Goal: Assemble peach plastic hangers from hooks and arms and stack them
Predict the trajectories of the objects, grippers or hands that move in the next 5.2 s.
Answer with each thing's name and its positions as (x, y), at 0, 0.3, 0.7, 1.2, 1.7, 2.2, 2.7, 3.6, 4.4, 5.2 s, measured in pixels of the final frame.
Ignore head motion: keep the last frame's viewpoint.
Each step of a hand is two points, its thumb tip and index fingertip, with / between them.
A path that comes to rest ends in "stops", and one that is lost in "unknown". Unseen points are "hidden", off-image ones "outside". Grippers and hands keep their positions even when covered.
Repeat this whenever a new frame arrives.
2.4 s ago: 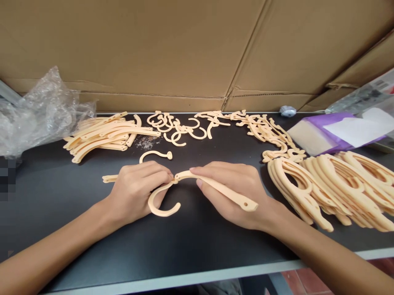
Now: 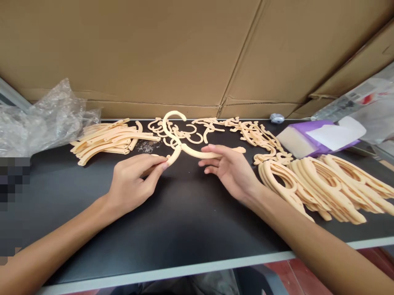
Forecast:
peach plastic hanger with hook and arms: (179, 145) (176, 144) (181, 155) (182, 156) (184, 156) (184, 155) (183, 155) stops
left hand: (166, 164)/(168, 164) (163, 160)/(163, 160) (165, 171)/(169, 171) (135, 146)/(140, 142) (116, 142)/(121, 136) (115, 134)/(118, 134) (143, 150)/(147, 147) (163, 171)/(164, 168) (161, 170)/(164, 167) (161, 170)/(163, 172)
right hand: (208, 147)/(205, 148) (200, 160)/(199, 158) (200, 167)/(196, 169) (204, 166)/(196, 167) (203, 166)/(197, 166) (203, 165)/(197, 166) (203, 164)/(195, 169) (196, 167)/(190, 170) (252, 138)/(251, 140) (268, 123)/(267, 130)

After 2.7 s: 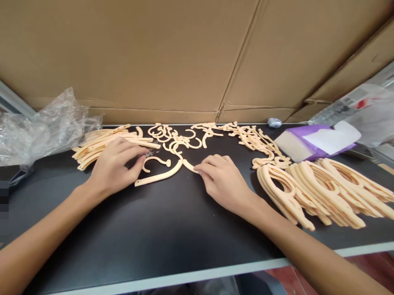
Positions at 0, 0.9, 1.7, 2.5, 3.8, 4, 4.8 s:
peach plastic hanger end piece: hidden hidden hidden hidden (184, 172) (186, 169) (232, 137)
left hand: (143, 155)/(148, 152) (163, 176)/(164, 173) (161, 175)/(163, 172) (161, 175)/(163, 176) (160, 175)/(162, 179) (165, 182)/(164, 185) (184, 190)/(173, 198)
right hand: (202, 169)/(194, 173) (195, 172)/(189, 174) (250, 143)/(249, 145) (265, 128)/(265, 135) (188, 165)/(192, 175) (190, 160)/(193, 170) (210, 142)/(213, 155)

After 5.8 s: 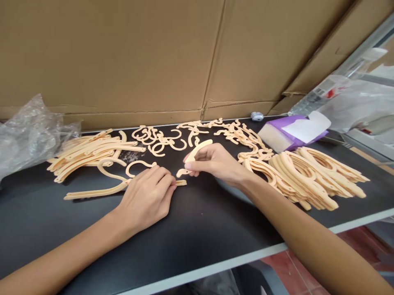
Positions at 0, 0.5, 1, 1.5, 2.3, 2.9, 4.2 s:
right hand: (182, 170)/(186, 166) (180, 175)/(185, 174) (181, 169)/(186, 171) (177, 174)/(186, 174) (179, 178)/(191, 175) (184, 173)/(191, 176) (181, 177)/(186, 176)

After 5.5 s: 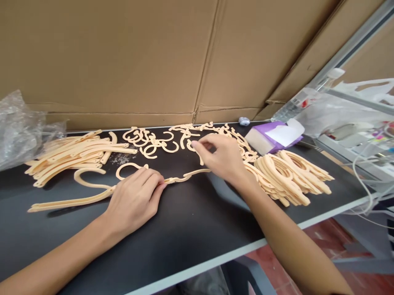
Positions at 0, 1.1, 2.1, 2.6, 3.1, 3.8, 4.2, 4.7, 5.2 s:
peach plastic hanger with hook and arms: (112, 191) (131, 195) (136, 189) (159, 146) (161, 141) (181, 147) (205, 146) (206, 145) (209, 143)
peach plastic hanger end piece: (190, 175) (200, 180) (202, 174) (227, 155) (234, 139) (245, 155) (227, 126) (246, 131) (240, 118)
peach plastic hanger end piece: hidden (195, 149) (127, 148) (128, 152) (133, 155) (156, 176) (153, 171) (156, 174) (161, 174)
left hand: (163, 182)/(160, 186) (171, 200)/(180, 201) (124, 151)/(128, 159) (122, 152)/(122, 166) (132, 153)/(126, 168) (148, 177)/(149, 189) (144, 173)/(149, 178) (153, 177)/(159, 172) (156, 178)/(160, 174)
right hand: (194, 143)/(196, 150) (203, 150)/(202, 154) (156, 197)/(160, 197) (184, 156)/(180, 154) (188, 149)/(183, 146) (162, 166)/(172, 184) (170, 159)/(173, 165) (180, 152)/(182, 157) (183, 145)/(186, 154)

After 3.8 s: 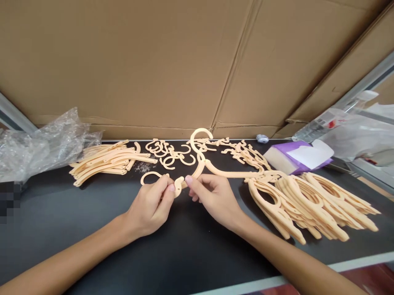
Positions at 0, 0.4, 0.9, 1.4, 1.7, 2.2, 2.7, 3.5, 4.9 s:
peach plastic hanger with hook and arms: (203, 161) (226, 161) (227, 160) (231, 159) (232, 156) (235, 156) (237, 156) (238, 155) (233, 168)
peach plastic hanger end piece: (270, 175) (250, 145) (270, 151) (264, 138) (269, 133) (269, 119) (280, 125) (279, 135) (293, 111)
peach plastic hanger end piece: (177, 185) (174, 180) (176, 183) (180, 184) (180, 183) (181, 187) (181, 186) (180, 186) (184, 189)
left hand: (171, 185)/(170, 197) (166, 181)/(170, 186) (173, 185)/(178, 182) (176, 187)/(179, 184) (175, 187)/(180, 182) (175, 190)/(183, 183) (173, 189)/(181, 183) (173, 187)/(173, 192) (180, 194)/(177, 205)
right hand: (185, 177)/(191, 195) (192, 170)/(193, 176) (201, 165)/(202, 169) (206, 159)/(206, 167) (207, 158)/(207, 164) (206, 161)/(207, 167) (206, 160)/(205, 167) (205, 159)/(204, 167) (199, 169)/(202, 175)

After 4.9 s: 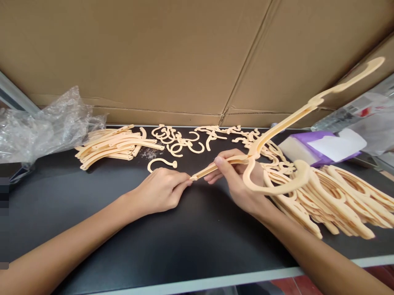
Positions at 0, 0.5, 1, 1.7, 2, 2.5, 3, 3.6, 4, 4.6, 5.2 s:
peach plastic hanger with hook and arms: (252, 156) (249, 156) (257, 148) (244, 143) (244, 141) (227, 112) (217, 118) (211, 124) (217, 121) (196, 137) (192, 147)
peach plastic hanger end piece: (351, 81) (357, 87) (381, 86) (351, 86) (358, 90) (322, 100) (297, 91) hidden hidden hidden hidden
peach plastic hanger end piece: (192, 178) (194, 179) hidden hidden hidden hidden hidden hidden (135, 120) (147, 146) (160, 172)
left hand: (188, 182)/(184, 193) (187, 183)/(185, 188) (185, 183)/(182, 191) (179, 184)/(183, 190) (189, 180)/(185, 189) (170, 161)/(174, 161) (155, 151)/(155, 154) (154, 145)/(158, 135) (152, 139)/(148, 137) (168, 156)/(171, 148) (169, 176)/(171, 172)
right hand: (213, 156)/(214, 163) (213, 159)/(213, 163) (214, 157)/(215, 164) (216, 151)/(213, 164) (219, 147)/(217, 158) (254, 121)/(235, 136) (264, 127)/(276, 109) (228, 144)/(227, 141) (227, 147)/(230, 148) (219, 157)/(220, 156) (220, 167)/(218, 162)

